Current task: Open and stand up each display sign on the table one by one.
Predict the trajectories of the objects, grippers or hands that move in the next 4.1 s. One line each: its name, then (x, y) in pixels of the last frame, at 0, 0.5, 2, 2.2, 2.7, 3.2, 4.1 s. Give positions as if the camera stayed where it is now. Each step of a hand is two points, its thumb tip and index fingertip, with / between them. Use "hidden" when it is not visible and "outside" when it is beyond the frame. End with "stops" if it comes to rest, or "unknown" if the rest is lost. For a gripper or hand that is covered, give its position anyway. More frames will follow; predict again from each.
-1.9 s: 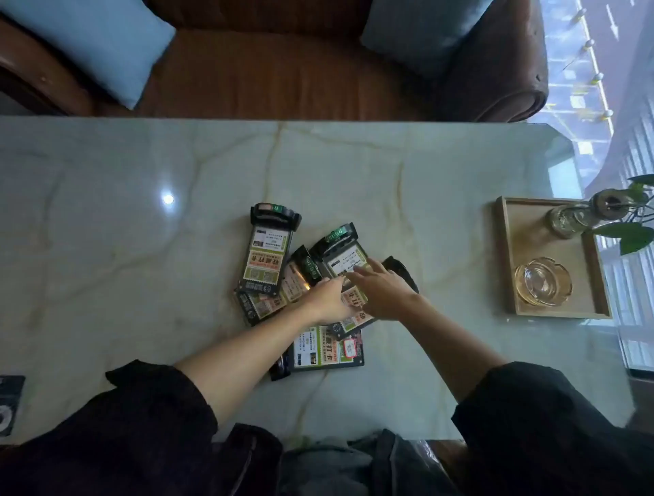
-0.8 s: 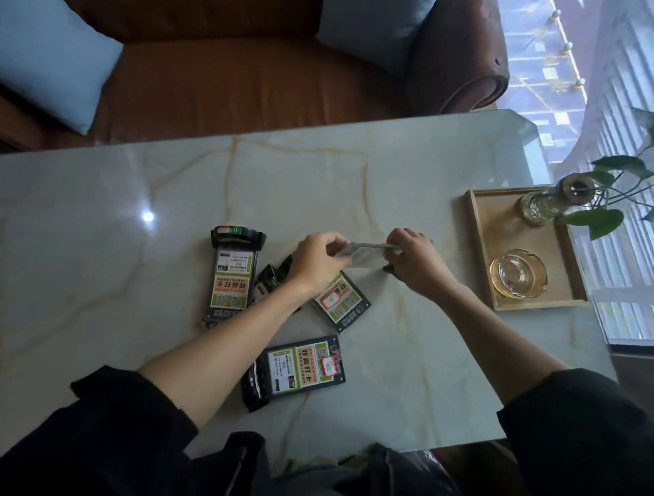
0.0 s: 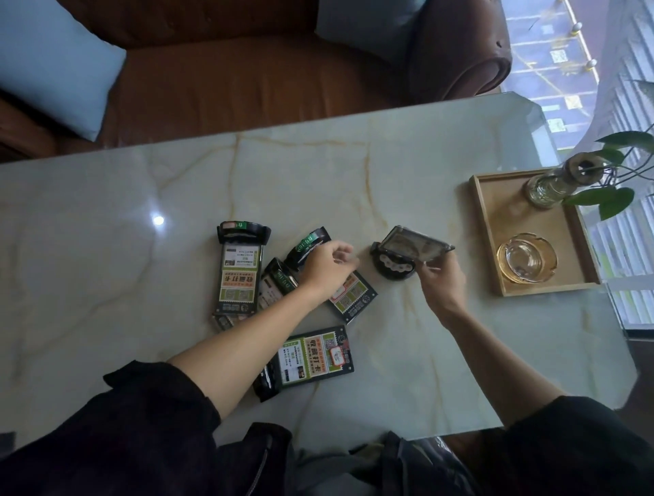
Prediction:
acrylic display sign with black base: (339, 283) (327, 272) (307, 227) (320, 234) stops
acrylic display sign with black base: (306, 359) (306, 359) (306, 359) (306, 359) (305, 361) (307, 360) (371, 294)
left hand: (356, 264)/(351, 256) (342, 297)/(334, 302) (291, 227)/(285, 210) (290, 281)/(290, 267) (304, 344)/(307, 313) (310, 345)/(311, 338) (364, 292)/(359, 286)
right hand: (419, 267)/(421, 270) (353, 295)/(368, 281) (320, 225)/(319, 198) (327, 262)/(331, 231) (340, 289)/(359, 269) (336, 367)/(337, 366) (408, 288)/(413, 282)

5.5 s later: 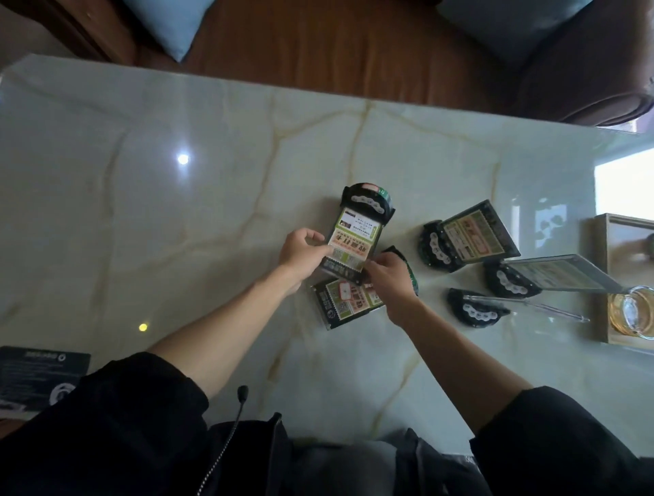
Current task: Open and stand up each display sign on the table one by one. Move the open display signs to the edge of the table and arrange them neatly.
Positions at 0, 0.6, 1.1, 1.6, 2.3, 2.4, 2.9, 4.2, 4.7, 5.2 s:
acrylic display sign with black base: (547, 274) (547, 274) (547, 274) (547, 274) (547, 274) (547, 274) (547, 274) (549, 274) (566, 286) (565, 295)
acrylic display sign with black base: (506, 307) (506, 307) (506, 307) (506, 307) (506, 307) (506, 307) (506, 307) (523, 324) (522, 314) (522, 299)
acrylic display sign with black base: (355, 234) (373, 179) (374, 172) stops
acrylic display sign with black base: (360, 294) (360, 294) (360, 294) (365, 292) (388, 293) (394, 283) stops
left hand: (331, 248)/(322, 241) (352, 150)/(358, 168) (348, 188)/(341, 190) (359, 280)/(352, 279) (381, 286)/(378, 280) (387, 277)/(383, 280) (391, 247)/(389, 266) (593, 329)/(564, 329) (550, 314)/(567, 301) (549, 301)/(557, 289)
right hand: (365, 266)/(364, 268) (416, 178)/(393, 179) (375, 247)/(365, 246) (381, 305)/(375, 302) (416, 311)/(411, 307) (426, 304)/(416, 301) (442, 307)/(432, 290) (625, 284)/(597, 273) (643, 293)/(620, 282) (645, 303)/(621, 290)

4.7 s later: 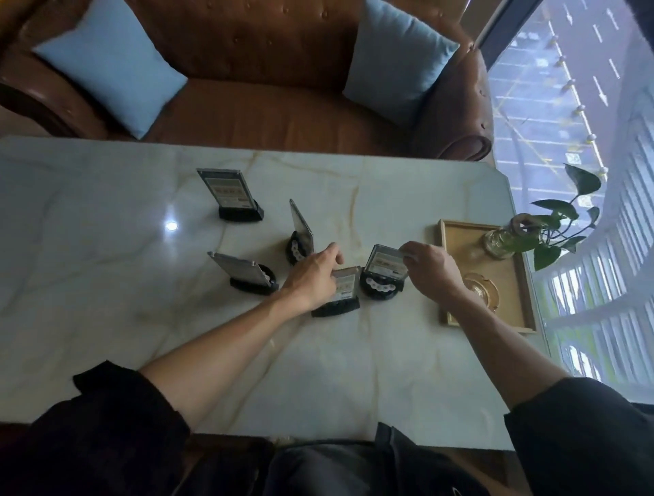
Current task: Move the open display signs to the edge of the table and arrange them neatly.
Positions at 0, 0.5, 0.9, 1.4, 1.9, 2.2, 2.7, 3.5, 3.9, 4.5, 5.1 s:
acrylic display sign with black base: (385, 270) (387, 278) (391, 275) (452, 179) (497, 134) (494, 146) (487, 156) stops
acrylic display sign with black base: (338, 290) (342, 279) (351, 281) (385, 210) (429, 153) (430, 156) (444, 150) stops
left hand: (329, 277)/(340, 265) (330, 267)/(341, 260) (348, 261)/(359, 259) (404, 178)/(408, 175) (442, 125)/(450, 123) (444, 130)/(452, 130) (457, 125)/(465, 125) (452, 124)/(459, 117) (456, 128)/(463, 123) (432, 115)/(432, 110) (292, 167)/(294, 161)
right hand: (412, 260)/(401, 255) (417, 269)/(405, 262) (420, 261)/(409, 256) (491, 155)/(476, 156) (548, 107)/(527, 104) (538, 121)/(520, 119) (523, 132)/(505, 126) (525, 130)/(504, 125) (529, 128)/(509, 120) (525, 106)/(527, 90) (356, 183)/(351, 163)

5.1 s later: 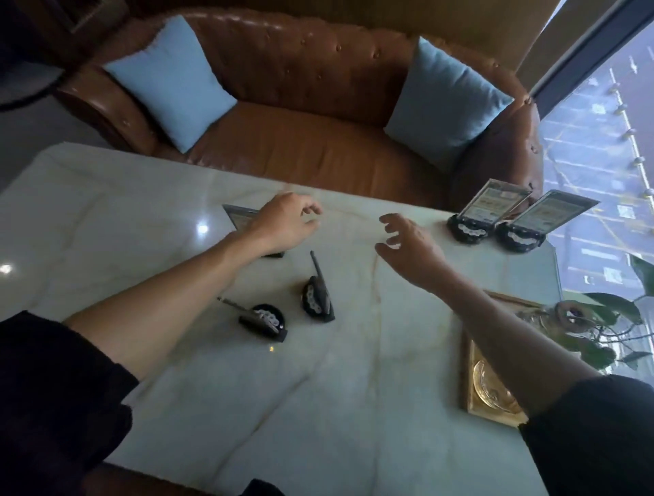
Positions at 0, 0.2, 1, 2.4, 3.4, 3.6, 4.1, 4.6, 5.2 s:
acrylic display sign with black base: (319, 289) (319, 289) (348, 284) (428, 203) stops
acrylic display sign with black base: (248, 222) (248, 222) (248, 222) hidden (253, 231) (252, 233) (268, 233) (278, 246) (322, 182)
acrylic display sign with black base: (257, 317) (257, 317) (275, 306) (385, 197) (383, 189) stops
left hand: (316, 222)/(320, 214) (282, 264)/(288, 257) (262, 287)/(270, 284) (392, 169)/(399, 166) (229, 203)/(228, 207) (238, 203)/(233, 213) (252, 214)/(250, 196) (268, 230)/(265, 225) (300, 163)/(305, 165)
right hand: (382, 247)/(380, 223) (334, 272)/(329, 248) (371, 268)/(358, 264) (457, 180)/(448, 176) (262, 224)/(261, 213) (265, 229)/(258, 221) (280, 220)/(277, 201) (285, 224)/(283, 220) (337, 166)/(339, 170)

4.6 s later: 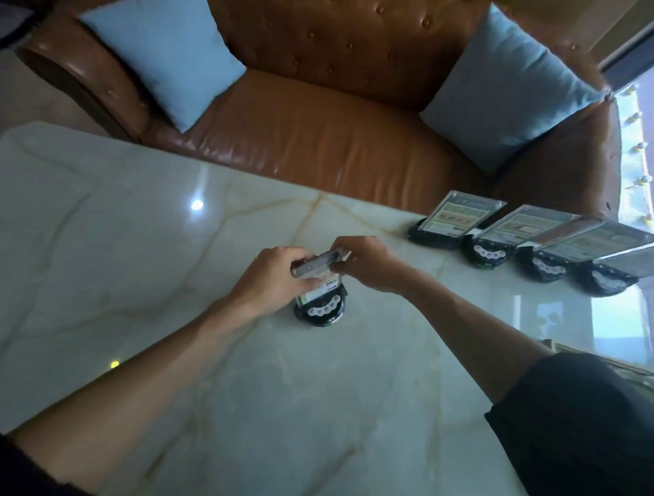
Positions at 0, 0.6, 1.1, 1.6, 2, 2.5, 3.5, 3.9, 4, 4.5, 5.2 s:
acrylic display sign with black base: (621, 270) (621, 270) (621, 270) (621, 270) (621, 270) (621, 270) (649, 256) outside outside (649, 258) outside
acrylic display sign with black base: (574, 246) (574, 246) (574, 246) (574, 246) (574, 246) (574, 246) (602, 243) stops
acrylic display sign with black base: (320, 286) (375, 201) (379, 202) (379, 195) stops
left hand: (319, 281)/(314, 273) (356, 183)/(362, 184) (375, 190)/(372, 175) (441, 205)/(438, 184) (578, 246)/(576, 221) outside (615, 226)/(625, 229) (630, 232)/(633, 205) (631, 225)/(630, 196) (594, 217)/(587, 198) (537, 211)/(544, 214)
right hand: (335, 266)/(332, 260) (403, 187)/(404, 192) (420, 192)/(413, 180) (531, 196)/(512, 185) outside outside outside outside outside outside (590, 220)/(586, 196)

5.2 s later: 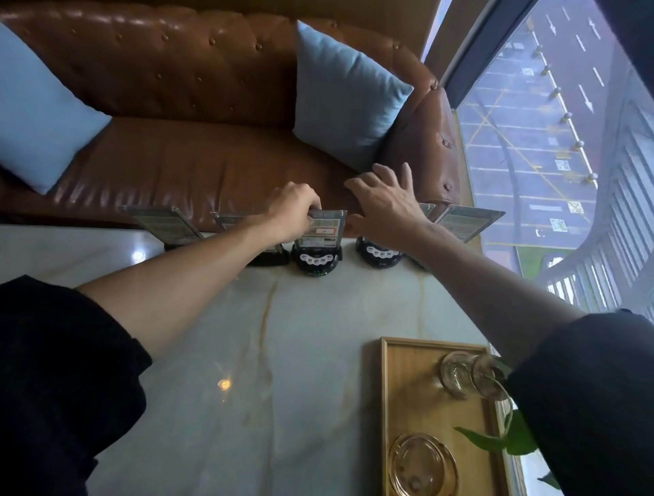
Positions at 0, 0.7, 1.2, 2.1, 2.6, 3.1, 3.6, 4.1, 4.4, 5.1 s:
acrylic display sign with black base: (320, 239) (332, 230) (319, 229) stops
acrylic display sign with black base: (253, 238) (253, 238) (253, 238) (236, 257) (243, 223) (266, 225) (265, 226) (262, 224) stops
left hand: (307, 216)/(319, 216) (323, 208)/(336, 203) (301, 209)/(295, 193) (210, 244)/(213, 232) (211, 202)/(228, 196) (242, 199)/(255, 194) (247, 200)/(258, 197) (241, 198)/(253, 191) (187, 185)/(190, 177) (141, 207)/(148, 208)
right hand: (352, 215)/(352, 191) (361, 206)/(358, 208) (348, 210)/(353, 187) (251, 229)/(239, 214) (256, 197)/(254, 198) (282, 197)/(283, 200) (284, 204)/(287, 202) (279, 197)/(284, 200) (239, 184)/(245, 180) (182, 198)/(185, 202)

